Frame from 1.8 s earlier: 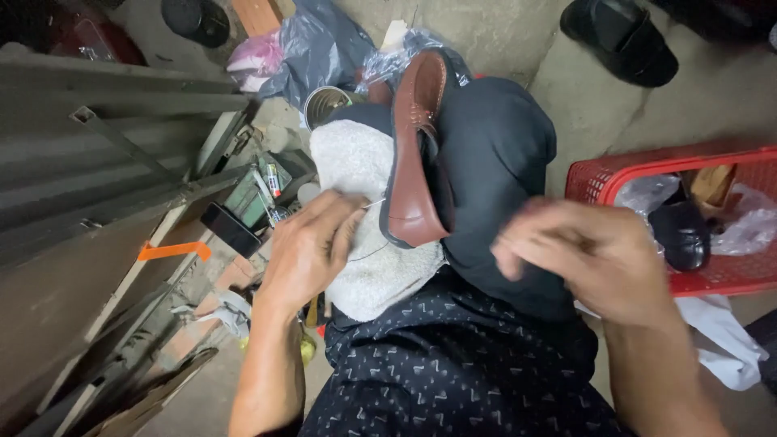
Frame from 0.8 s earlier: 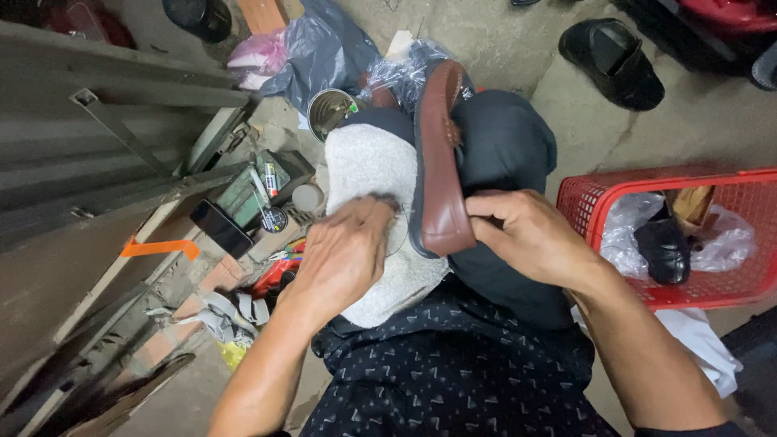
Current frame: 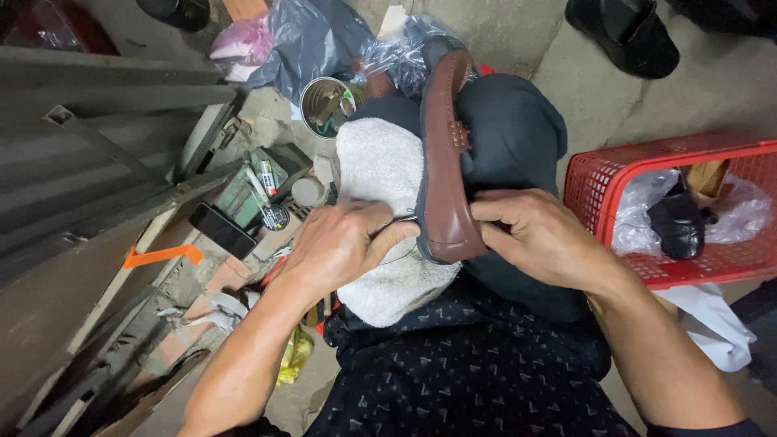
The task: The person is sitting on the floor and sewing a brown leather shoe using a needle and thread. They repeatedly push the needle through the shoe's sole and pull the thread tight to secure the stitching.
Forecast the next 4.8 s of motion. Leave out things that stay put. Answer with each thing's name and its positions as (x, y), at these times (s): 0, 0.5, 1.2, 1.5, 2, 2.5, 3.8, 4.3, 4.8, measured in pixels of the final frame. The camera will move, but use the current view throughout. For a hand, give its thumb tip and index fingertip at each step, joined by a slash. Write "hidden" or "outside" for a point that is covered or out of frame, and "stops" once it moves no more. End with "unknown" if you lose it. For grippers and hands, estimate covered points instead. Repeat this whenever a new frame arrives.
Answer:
brown leather loafer: (447, 158) (455, 158) (471, 165) stops
stitching awl needle: (403, 218) (305, 261) (414, 229) (402, 275) (376, 280) (437, 250) (373, 297) (445, 279) (399, 275)
black sewing thread: (407, 212) (388, 232) (431, 188) (432, 223) (406, 253) (444, 227) (411, 244) (457, 224) (433, 238)
left hand: (413, 229)/(379, 247) (327, 264)/(303, 285) (420, 224)/(417, 209) (416, 276)/(423, 284) (378, 278)/(378, 278) (435, 241)/(426, 216) (380, 274)/(374, 233) (441, 262)/(463, 254) (425, 269)/(411, 225)
right hand: (482, 227)/(442, 208) (510, 203)/(487, 198) (609, 216)/(604, 237) (640, 250)/(619, 268) (582, 169)/(594, 199) (666, 187)/(646, 208) (756, 270)/(698, 293) (625, 161)/(619, 184) (575, 242)/(559, 217)

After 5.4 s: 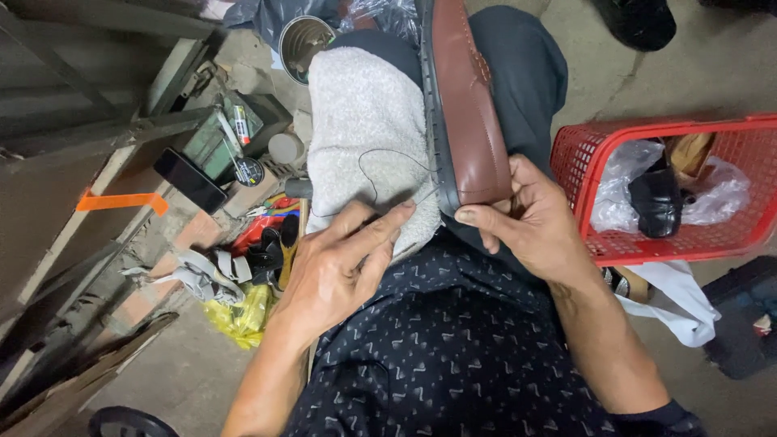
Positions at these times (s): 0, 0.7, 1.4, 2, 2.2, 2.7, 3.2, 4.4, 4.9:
brown leather loafer: (465, 103) (466, 104) (466, 100) (465, 99) (465, 99) (426, 86) (386, 87) (434, 103) (439, 95)
stitching awl needle: (419, 200) (438, 195) (448, 193) (449, 191) (451, 188) (379, 160) (300, 165) (394, 174) (395, 166)
black sewing thread: (386, 154) (386, 154) (386, 154) (386, 154) (386, 154) (373, 150) (360, 145) (396, 151) (397, 154)
left hand: (388, 236)/(410, 203) (407, 232)/(437, 192) (425, 229)/(454, 188) (420, 232)/(460, 184) (416, 225)/(460, 181) (364, 177)/(380, 171) (303, 171)/(317, 159) (379, 181)/(390, 185) (405, 181)/(394, 178)
right hand: (461, 215)/(479, 190) (466, 216)/(473, 218) (477, 210)/(495, 218) (476, 209)/(497, 214) (476, 209)/(494, 211) (449, 215)/(451, 170) (429, 159)/(433, 102) (438, 183)/(421, 157) (474, 168)/(455, 176)

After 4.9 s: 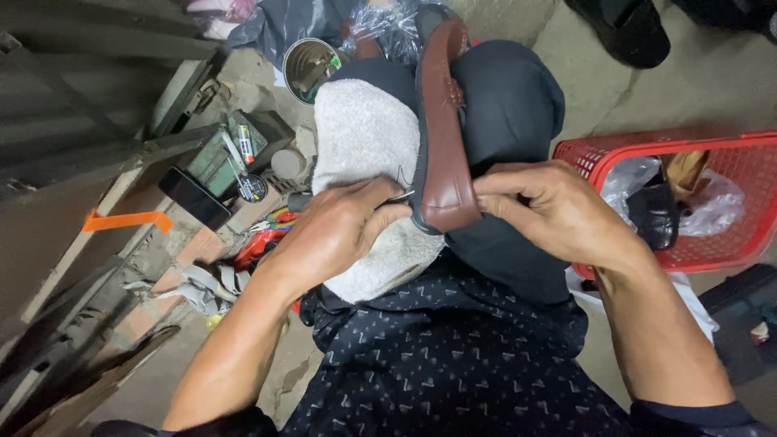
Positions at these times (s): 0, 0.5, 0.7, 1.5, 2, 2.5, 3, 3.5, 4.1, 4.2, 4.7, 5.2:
brown leather loafer: (443, 131) (434, 125) (435, 128) (450, 134) (448, 136) (437, 145) (466, 134) (466, 134) (452, 138) (458, 135) stops
stitching awl needle: (401, 197) (390, 203) (382, 209) (361, 215) (380, 224) (324, 289) (393, 230) (424, 219) (155, 309) (148, 327) (391, 245) (422, 255)
black sewing thread: (401, 180) (398, 180) (393, 186) (411, 192) (405, 190) (388, 221) (423, 199) (429, 198) (367, 215) (367, 214) (420, 183) (438, 210)
left hand: (412, 212)/(400, 207) (403, 218)/(383, 216) (402, 223)/(367, 219) (379, 222)/(365, 244) (407, 213)/(399, 233) (351, 279)/(340, 304) (413, 232)/(391, 243) (398, 217)/(418, 190) (174, 298)/(181, 292) (162, 311)/(177, 332) (416, 234)/(400, 188) (426, 244)/(448, 214)
right hand: (478, 198)/(459, 206) (462, 195)/(444, 202) (468, 191)/(442, 195) (579, 194)/(595, 217) (461, 249)/(492, 167) (426, 248)/(469, 180) (581, 176)/(608, 224) (573, 170)/(602, 219) (503, 210)/(496, 181) (505, 222)/(504, 211) (610, 244)/(584, 260) (624, 134)/(623, 150)

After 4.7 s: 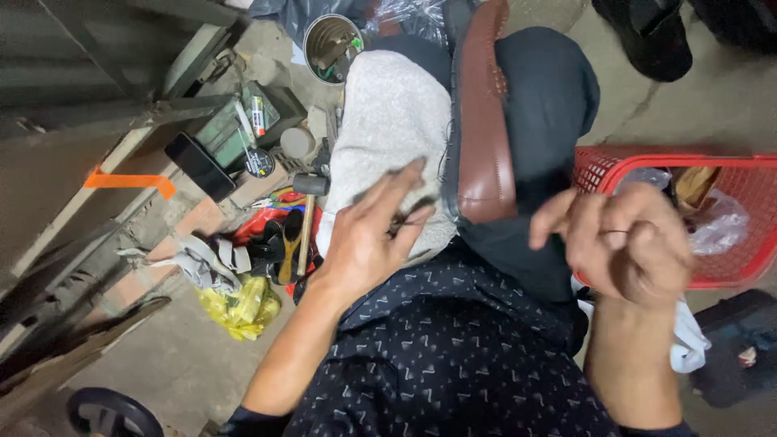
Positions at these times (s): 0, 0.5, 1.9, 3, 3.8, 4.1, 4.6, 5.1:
brown leather loafer: (482, 115) (482, 115) (475, 94) (483, 102) (492, 99) (494, 97) stops
stitching awl needle: (407, 221) (436, 235) (367, 193) (428, 181) (450, 181) (453, 181) (457, 178) (458, 172)
black sewing thread: (439, 164) (449, 198) (394, 156) stops
left hand: (433, 213)/(423, 163) (441, 225)/(467, 196) (362, 203)/(382, 182) (374, 216)/(425, 181) (413, 222)/(457, 173) (429, 220)/(464, 174) (428, 213)/(474, 169) (444, 196)/(473, 156)
right hand: (640, 233)/(609, 248) (648, 136)/(645, 153) (452, 194)/(464, 172) (456, 204)/(460, 184) (481, 200)/(485, 191) (482, 198)/(484, 189) (482, 194)/(486, 186) (483, 187)/(486, 187)

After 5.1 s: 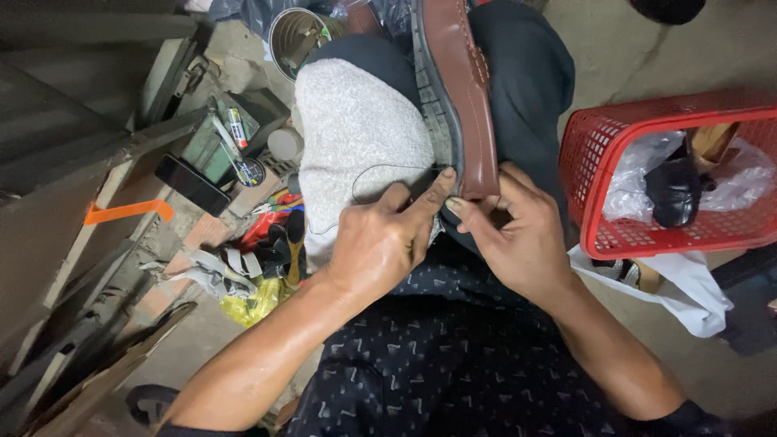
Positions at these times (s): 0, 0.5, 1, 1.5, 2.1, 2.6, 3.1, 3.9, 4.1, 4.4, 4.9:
brown leather loafer: (458, 100) (367, 116) (366, 111) (414, 123) (420, 132) (432, 127) (427, 128) (448, 136) (448, 136) (448, 136) (437, 144)
stitching awl needle: (435, 186) (276, 204) (288, 210) (356, 202) (376, 205) (379, 209) (375, 212) (364, 230) (319, 241) (391, 243) (328, 346)
black sewing thread: (376, 168) (346, 187) (386, 173) (334, 179) (356, 173) (358, 171) (360, 169) (397, 200) (386, 202) (391, 200) (367, 205)
left hand: (424, 210)/(448, 170) (289, 216)/(299, 201) (298, 218)/(309, 202) (347, 211)/(359, 203) (358, 218)/(375, 212) (387, 223)/(376, 219) (394, 224)/(362, 222) (390, 244)/(360, 247) (355, 236)/(318, 261) (400, 239)/(407, 222) (357, 322)/(325, 358)
right hand: (461, 202)/(465, 200) (531, 192)/(554, 188) (437, 211)/(429, 191) (564, 288)/(550, 289) (399, 206)/(394, 198) (460, 205)/(430, 198) (452, 203)/(407, 189) (558, 191)/(596, 234) (668, 269)/(681, 287) (442, 261)/(486, 158) (412, 255)/(476, 160)

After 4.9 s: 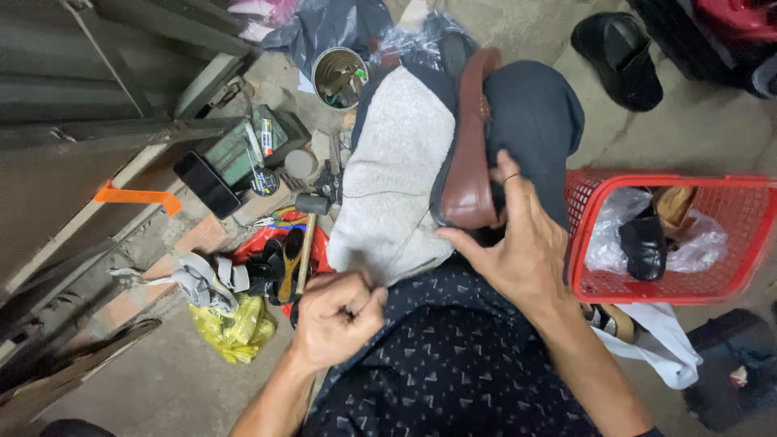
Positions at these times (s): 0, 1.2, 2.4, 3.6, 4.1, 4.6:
brown leather loafer: (469, 143) (482, 142) stops
stitching awl needle: (352, 311) (419, 230) (173, 271) (471, 242) (285, 230) (257, 169)
black sewing thread: (395, 197) (402, 202) (386, 229) (463, 219) (403, 199) (403, 199)
left hand: (382, 292)/(349, 321) (420, 206)/(409, 202) (190, 246)/(182, 241) (454, 235)/(463, 242) (293, 233)/(290, 228) (269, 173)/(249, 162)
right hand: (438, 236)/(507, 151) (635, 195)/(646, 200) (592, 212)/(596, 218) (621, 175)/(636, 198) (495, 234)/(506, 203) (502, 226)/(510, 220)

